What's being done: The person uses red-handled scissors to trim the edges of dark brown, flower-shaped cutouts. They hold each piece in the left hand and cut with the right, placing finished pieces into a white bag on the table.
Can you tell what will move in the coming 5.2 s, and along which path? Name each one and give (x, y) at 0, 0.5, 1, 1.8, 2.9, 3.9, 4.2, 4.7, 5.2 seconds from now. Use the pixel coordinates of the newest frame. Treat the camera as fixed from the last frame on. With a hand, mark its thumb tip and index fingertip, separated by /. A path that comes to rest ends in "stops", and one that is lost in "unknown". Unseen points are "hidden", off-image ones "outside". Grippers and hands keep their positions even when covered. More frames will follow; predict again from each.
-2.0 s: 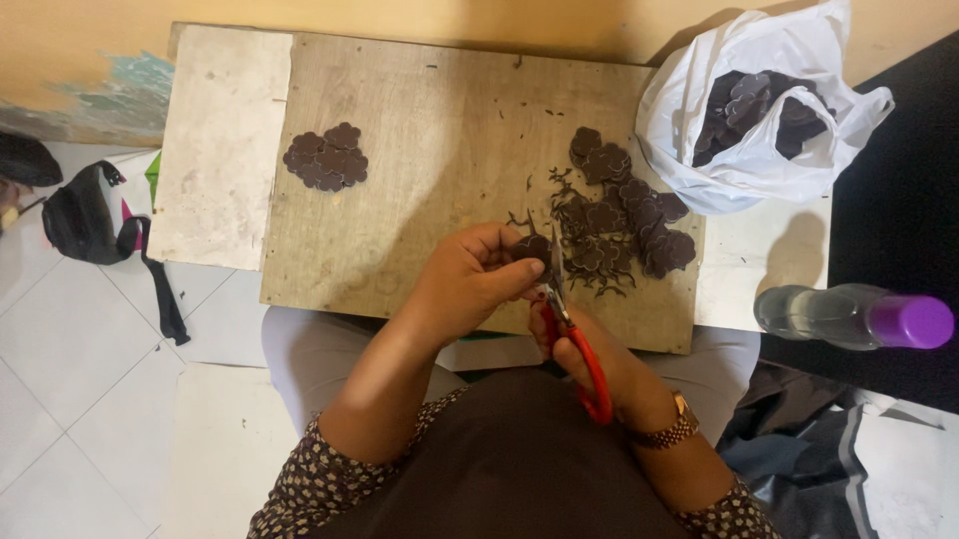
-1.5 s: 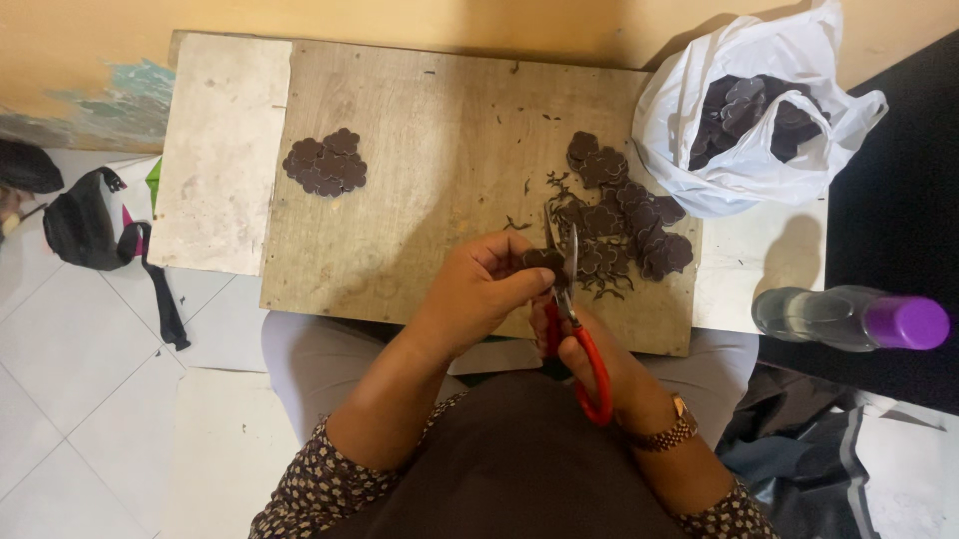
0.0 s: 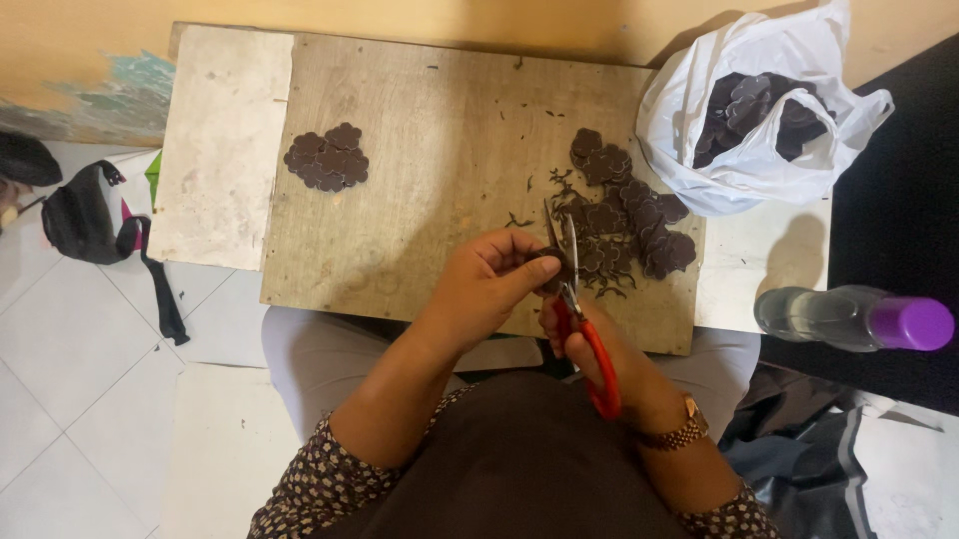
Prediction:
dark brown flower-shaped cutout: (553, 269) (545, 273) (541, 272) (529, 264) (525, 267) (539, 264) (553, 268) (559, 270) (545, 265)
left hand: (551, 264)/(554, 263) (545, 268)/(548, 269) (545, 262)/(550, 263) (534, 276)/(517, 237) (530, 280)/(501, 248) (544, 273)/(515, 248) (553, 278)/(547, 268) (561, 274)/(549, 272) (548, 271)/(544, 263)
right hand: (574, 341)/(548, 329) (580, 349)/(545, 339) (572, 339)/(550, 335) (567, 356)/(551, 342) (561, 360)/(544, 343) (571, 353)/(539, 334) (580, 345)/(542, 322) (576, 336)/(551, 330) (566, 323)/(563, 339)

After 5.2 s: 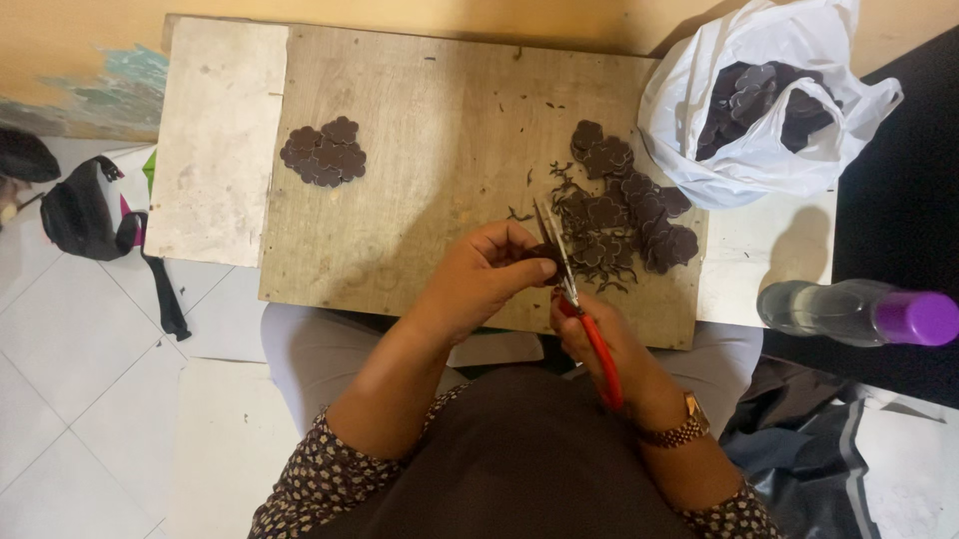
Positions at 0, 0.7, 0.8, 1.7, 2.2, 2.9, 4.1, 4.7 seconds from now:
dark brown flower-shaped cutout: (545, 260) (525, 242) (523, 241) (527, 248) (529, 245) (529, 248) (529, 239) (529, 236)
left hand: (548, 267)/(544, 259) (533, 255)/(538, 245) (531, 256)/(536, 245) (535, 262)/(536, 256) (537, 256)/(541, 251) (536, 258)/(536, 259) (539, 251)/(532, 237) (539, 249)/(531, 231)
right hand: (567, 319)/(563, 335) (553, 333)/(543, 325) (553, 336)/(542, 330) (556, 341)/(543, 317) (555, 329)/(552, 329) (557, 342)/(543, 324) (558, 332)/(540, 329) (552, 316)/(541, 326)

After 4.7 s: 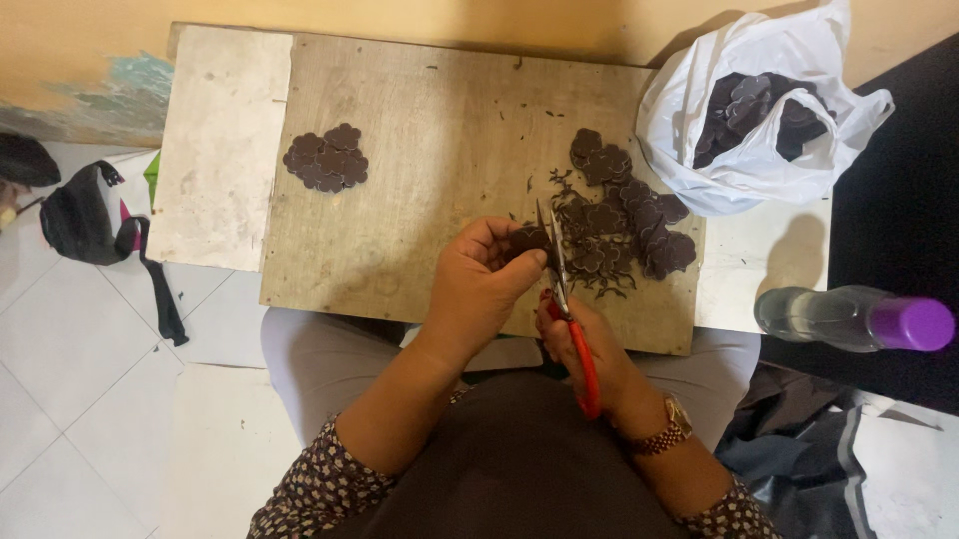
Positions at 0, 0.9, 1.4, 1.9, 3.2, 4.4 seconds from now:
dark brown flower-shaped cutout: (529, 241) (518, 241) (518, 240) (513, 247) (517, 258) (535, 263)
left hand: (539, 254)/(531, 237) (526, 256)/(515, 228) (524, 257)/(510, 226) (518, 262)/(498, 228) (522, 271)/(498, 245) (541, 276)/(527, 258)
right hand: (552, 321)/(540, 330) (549, 325)/(552, 341) (549, 326)/(550, 342) (546, 332)/(548, 343) (550, 347)/(547, 344) (561, 352)/(544, 341)

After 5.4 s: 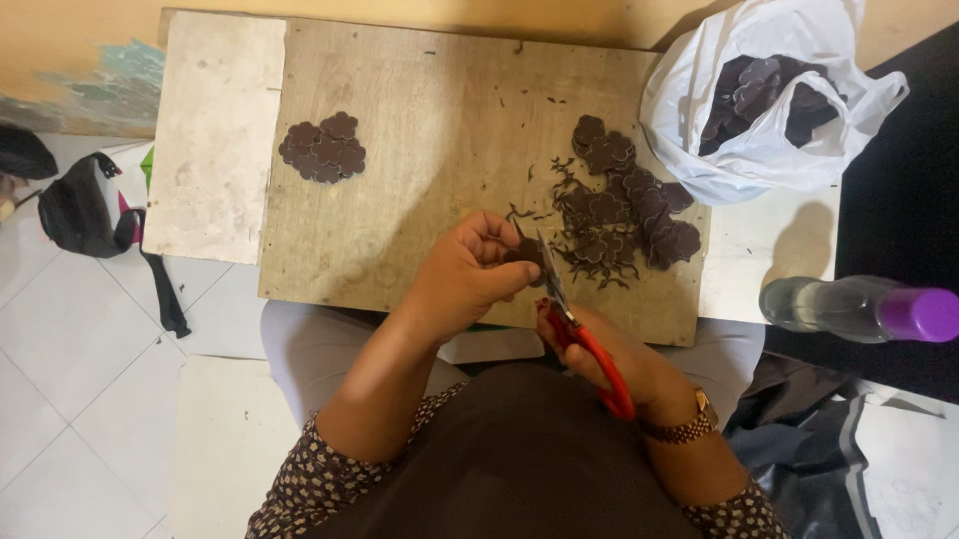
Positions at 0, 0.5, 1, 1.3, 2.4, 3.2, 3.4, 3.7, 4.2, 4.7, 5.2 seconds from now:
red-handled scissors: (566, 317) (568, 315) (576, 311) (579, 312) (574, 311) (576, 316) (575, 315) (573, 312) (569, 312) (582, 302) (565, 308)
dark brown flower-shaped cutout: (526, 256) (529, 253) (548, 258) (551, 260) (548, 273) (542, 279) (542, 279) (539, 276) (535, 275) (525, 250) (530, 244)
left hand: (529, 268)/(519, 243) (530, 264)/(515, 241) (546, 265)/(543, 261) (552, 267)/(550, 259) (547, 268)/(548, 266) (543, 272)/(544, 268) (540, 271)/(541, 267) (539, 266)/(540, 262) (531, 264)/(533, 264) (536, 257)/(540, 245) (538, 253)/(533, 239)
right hand: (573, 352)/(548, 345) (565, 342)/(560, 338) (580, 343)/(550, 332) (579, 345)/(547, 327) (575, 349)/(552, 329) (581, 350)/(556, 341) (574, 346)/(557, 338) (568, 336)/(562, 337) (563, 331)/(560, 338) (563, 329)/(551, 317) (558, 333)/(540, 324)

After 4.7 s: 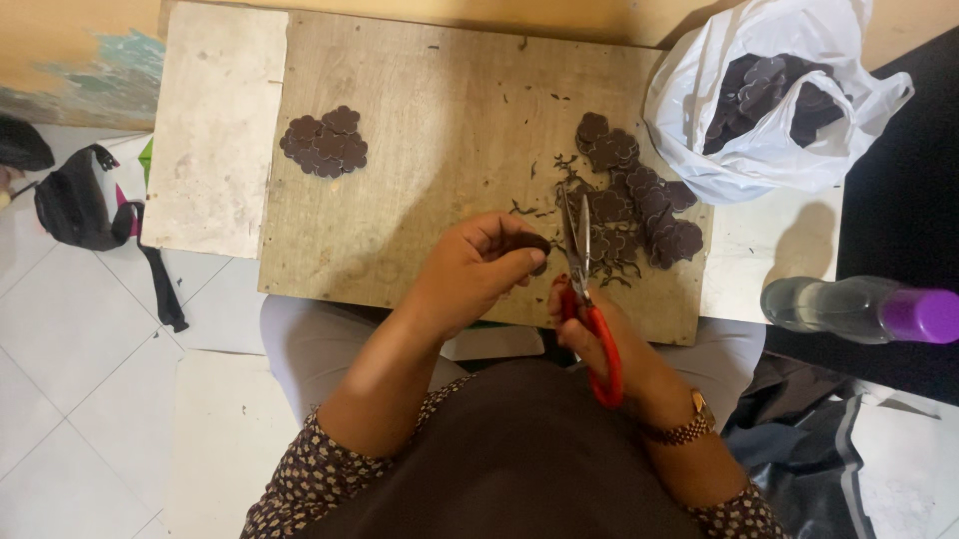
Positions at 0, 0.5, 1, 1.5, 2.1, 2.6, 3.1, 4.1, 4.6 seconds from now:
red-handled scissors: (584, 299) (567, 306) stops
left hand: (539, 254)/(543, 243) (541, 250)/(536, 236) (545, 251)/(541, 241) (544, 251)/(540, 241) (534, 251)/(530, 239) (537, 254)/(531, 228) (538, 252)/(530, 226) (531, 253)/(530, 258) (533, 259)/(533, 262)
right hand: (565, 327)/(552, 315) (560, 331)/(542, 322) (562, 323)/(544, 327) (567, 316)/(555, 335) (556, 320)/(556, 331) (556, 332)/(549, 322) (559, 323)/(556, 329) (560, 329)/(544, 326) (562, 333)/(557, 334)

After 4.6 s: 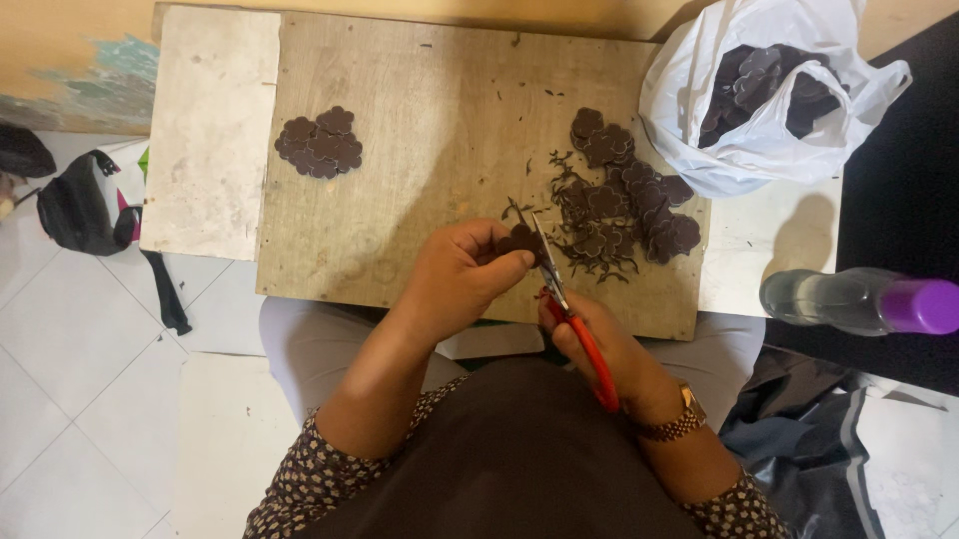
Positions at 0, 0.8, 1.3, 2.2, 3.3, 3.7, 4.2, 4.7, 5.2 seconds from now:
right hand: (556, 330)/(553, 332) (552, 332)/(545, 332) (559, 325)/(548, 331) (551, 336)/(546, 334) (533, 342)/(534, 321) (546, 347)/(532, 321) (561, 340)/(537, 319) (574, 344)/(528, 322) (565, 350)/(535, 331)

